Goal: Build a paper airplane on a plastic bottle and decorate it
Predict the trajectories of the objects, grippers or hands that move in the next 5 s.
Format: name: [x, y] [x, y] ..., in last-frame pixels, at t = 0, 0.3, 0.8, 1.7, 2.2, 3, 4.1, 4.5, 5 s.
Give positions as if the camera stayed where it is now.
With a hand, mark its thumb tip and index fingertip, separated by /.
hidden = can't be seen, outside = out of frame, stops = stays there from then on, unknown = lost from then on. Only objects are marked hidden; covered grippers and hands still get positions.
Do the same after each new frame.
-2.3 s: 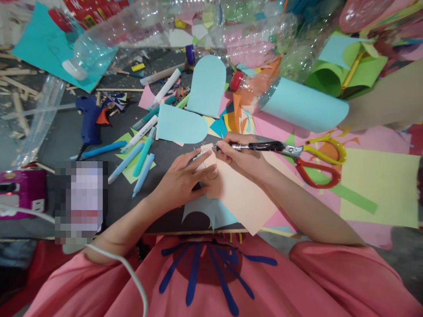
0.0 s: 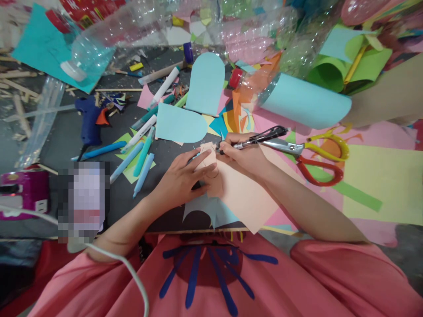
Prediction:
black and silver pen: [252, 140] [252, 141] [253, 145] [237, 163] [256, 151] [244, 157] stops
small peach paper strip: [211, 166] [211, 165] [209, 163] [208, 148] stops
left hand: [206, 184]/[216, 169] [206, 184]/[216, 169] [199, 168]/[206, 151] [206, 177]/[212, 166] [203, 180]/[211, 170] [203, 178]/[210, 172] [197, 168]/[205, 166] stops
right hand: [220, 144]/[234, 155] [218, 147]/[233, 157] [228, 134]/[217, 141] [214, 154]/[203, 139] [232, 138]/[219, 137] [215, 153]/[221, 161] [215, 156]/[220, 163] stops

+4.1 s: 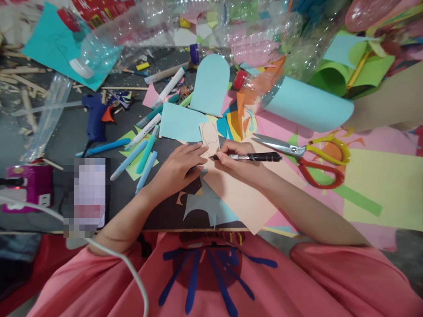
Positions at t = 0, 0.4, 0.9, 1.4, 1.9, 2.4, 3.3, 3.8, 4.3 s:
black and silver pen: [245, 158] [246, 156] [246, 155] [245, 155] [245, 156] [244, 156] [253, 146] [254, 151] [252, 151]
right hand: [217, 156]/[223, 162] [217, 158]/[223, 164] [216, 158]/[224, 163] [215, 160]/[224, 164] [216, 162]/[224, 166] [216, 165]/[223, 169] [223, 156]/[230, 161] [218, 146]/[225, 156] [221, 149]/[227, 158]

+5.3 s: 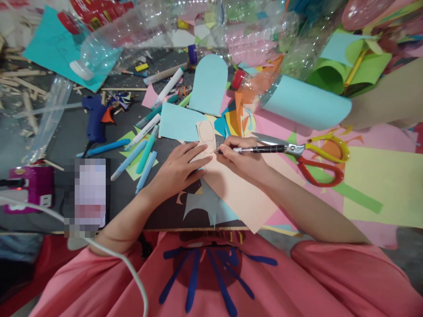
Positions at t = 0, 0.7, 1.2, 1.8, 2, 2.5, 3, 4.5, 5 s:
black and silver pen: [251, 150] [250, 150] [252, 146] [254, 145] [252, 148] [254, 148] [252, 152] [262, 148] [234, 164]
left hand: [202, 169]/[212, 160] [202, 169]/[211, 157] [201, 169]/[211, 156] [201, 168]/[212, 156] [201, 169]/[211, 156] [201, 169]/[211, 156] [200, 168]/[211, 156] [202, 169]/[210, 155] [205, 157]/[208, 155]
right hand: [221, 149]/[229, 158] [219, 146]/[226, 156] [223, 147]/[230, 157] [223, 148]/[232, 158] [222, 148]/[232, 158] [220, 150]/[230, 160] [218, 154]/[228, 163] [224, 142]/[226, 154] [213, 161]/[209, 154]

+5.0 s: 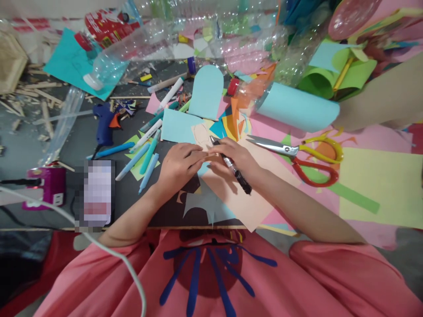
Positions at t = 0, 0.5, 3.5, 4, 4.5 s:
small peach paper strip: [206, 145] [205, 136] [185, 133] [188, 134] [175, 135]
scissors with red and yellow handles: [295, 153] [295, 153] hidden hidden [230, 176]
left hand: [203, 159]/[207, 157] [215, 143]/[208, 149] [187, 131]/[193, 155] [187, 131]/[191, 161] [184, 125]/[192, 146]
right hand: [211, 162]/[207, 156] [220, 155]/[216, 153] unknown

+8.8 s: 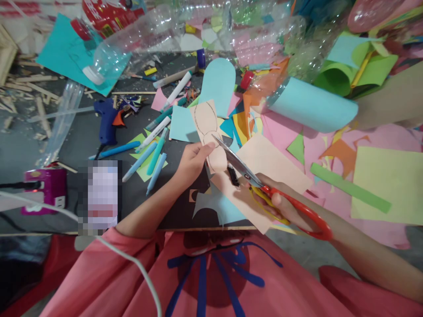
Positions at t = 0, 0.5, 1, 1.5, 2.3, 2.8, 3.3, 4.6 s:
scissors with red and yellow handles: hidden hidden hidden [246, 176] [248, 176] [249, 177] [255, 181] [260, 186]
left hand: [218, 142]/[209, 162] [213, 141]/[208, 158] [218, 148]/[214, 168] [224, 148]/[217, 170] [229, 150]/[217, 172] [222, 148]/[217, 170] [219, 150]/[216, 168] [211, 147]/[207, 160]

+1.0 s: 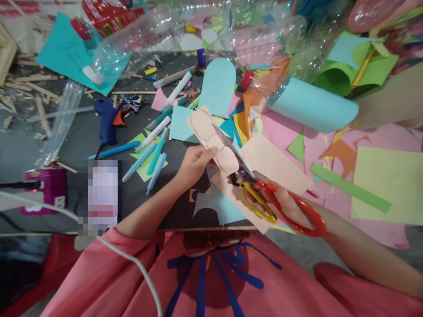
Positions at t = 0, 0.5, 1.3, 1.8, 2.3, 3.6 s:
scissors with red and yellow handles: hidden [247, 176] [249, 176] [249, 177] [255, 181] [261, 186]
left hand: [218, 148]/[214, 168] [224, 147]/[217, 170] [229, 150]/[218, 172] [222, 148]/[217, 170] [220, 150]/[216, 168] [211, 146]/[207, 160]

